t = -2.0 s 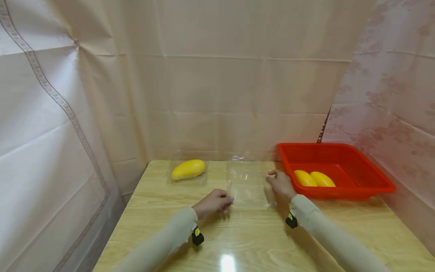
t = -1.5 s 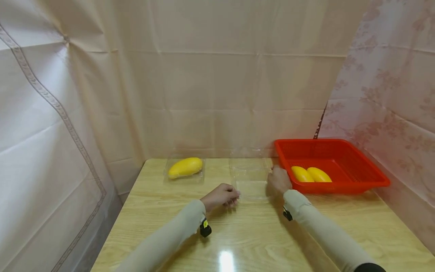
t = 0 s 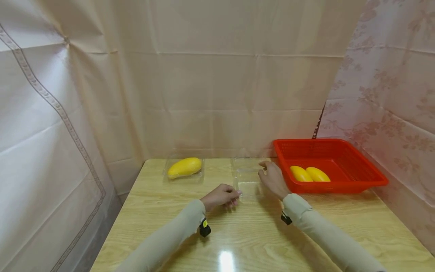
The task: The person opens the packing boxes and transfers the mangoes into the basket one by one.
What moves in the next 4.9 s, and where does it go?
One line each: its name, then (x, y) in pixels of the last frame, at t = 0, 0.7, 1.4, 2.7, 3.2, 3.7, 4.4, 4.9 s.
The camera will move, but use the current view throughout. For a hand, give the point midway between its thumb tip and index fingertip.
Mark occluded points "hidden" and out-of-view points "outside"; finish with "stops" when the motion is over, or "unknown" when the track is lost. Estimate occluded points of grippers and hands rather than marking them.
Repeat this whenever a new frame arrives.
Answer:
left hand: (240, 196) (219, 200) (204, 211) (179, 191) (167, 180) (165, 173) stops
right hand: (261, 166) (249, 175) (238, 189) (212, 182) (208, 172) (207, 172) (202, 175) (201, 175)

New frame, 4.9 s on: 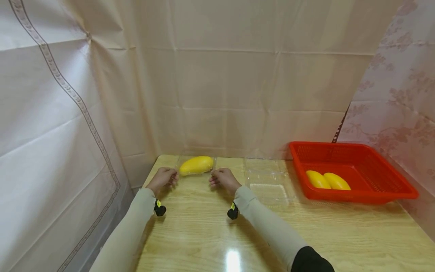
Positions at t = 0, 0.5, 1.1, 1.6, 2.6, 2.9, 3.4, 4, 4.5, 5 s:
clear plastic clamshell box: (196, 168) (198, 169) (204, 183) (207, 194) (212, 202) stops
yellow mango: (197, 165) (198, 168) (204, 182) (207, 193) (211, 202) stops
left hand: (178, 173) (179, 177) (184, 196) (186, 210) (190, 215) (190, 214) (190, 214) (189, 214) (191, 217) (192, 217)
right hand: (212, 174) (215, 178) (224, 192) (230, 207) (236, 218) (236, 216) (228, 215) (205, 213) (197, 211) (196, 208)

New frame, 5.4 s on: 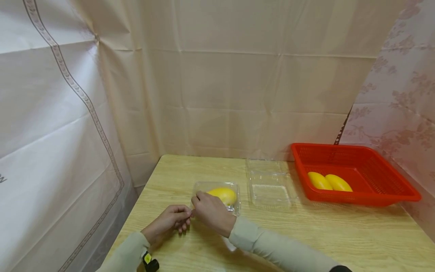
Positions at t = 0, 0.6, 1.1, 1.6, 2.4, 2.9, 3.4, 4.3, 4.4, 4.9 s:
right hand: (195, 210) (193, 212) (196, 211) (197, 208) (198, 203) (198, 207) (208, 202) (216, 183) (220, 181) (230, 172)

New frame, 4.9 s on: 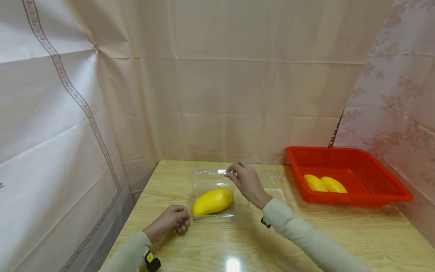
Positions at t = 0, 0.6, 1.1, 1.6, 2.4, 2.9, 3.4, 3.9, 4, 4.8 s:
right hand: (227, 175) (234, 164) (233, 161) (234, 160) (234, 171) (234, 177) (233, 179) (233, 179) (232, 177) (218, 192)

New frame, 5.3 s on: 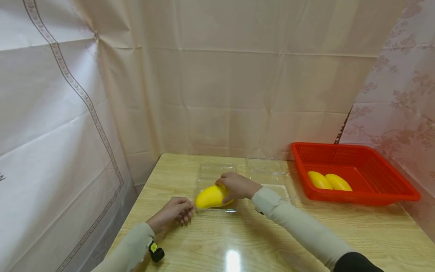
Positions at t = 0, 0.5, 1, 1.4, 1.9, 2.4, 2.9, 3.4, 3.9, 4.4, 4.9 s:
yellow mango: (215, 196) (215, 196) (215, 196) (214, 196) (214, 192) (215, 189) (217, 184) (219, 180) (224, 177) (228, 173) (234, 169)
right hand: (220, 195) (220, 197) (220, 197) (219, 197) (219, 194) (221, 190) (223, 186) (225, 182) (230, 179) (234, 175) (240, 172)

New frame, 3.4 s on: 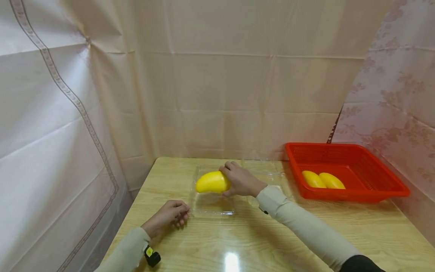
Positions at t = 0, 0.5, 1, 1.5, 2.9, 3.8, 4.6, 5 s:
yellow mango: (215, 182) (219, 178) (223, 174) (229, 170) (245, 164) (257, 162) (267, 158) (272, 157)
right hand: (221, 184) (226, 180) (230, 176) (235, 173) (250, 167) (264, 166) (274, 163) (279, 161)

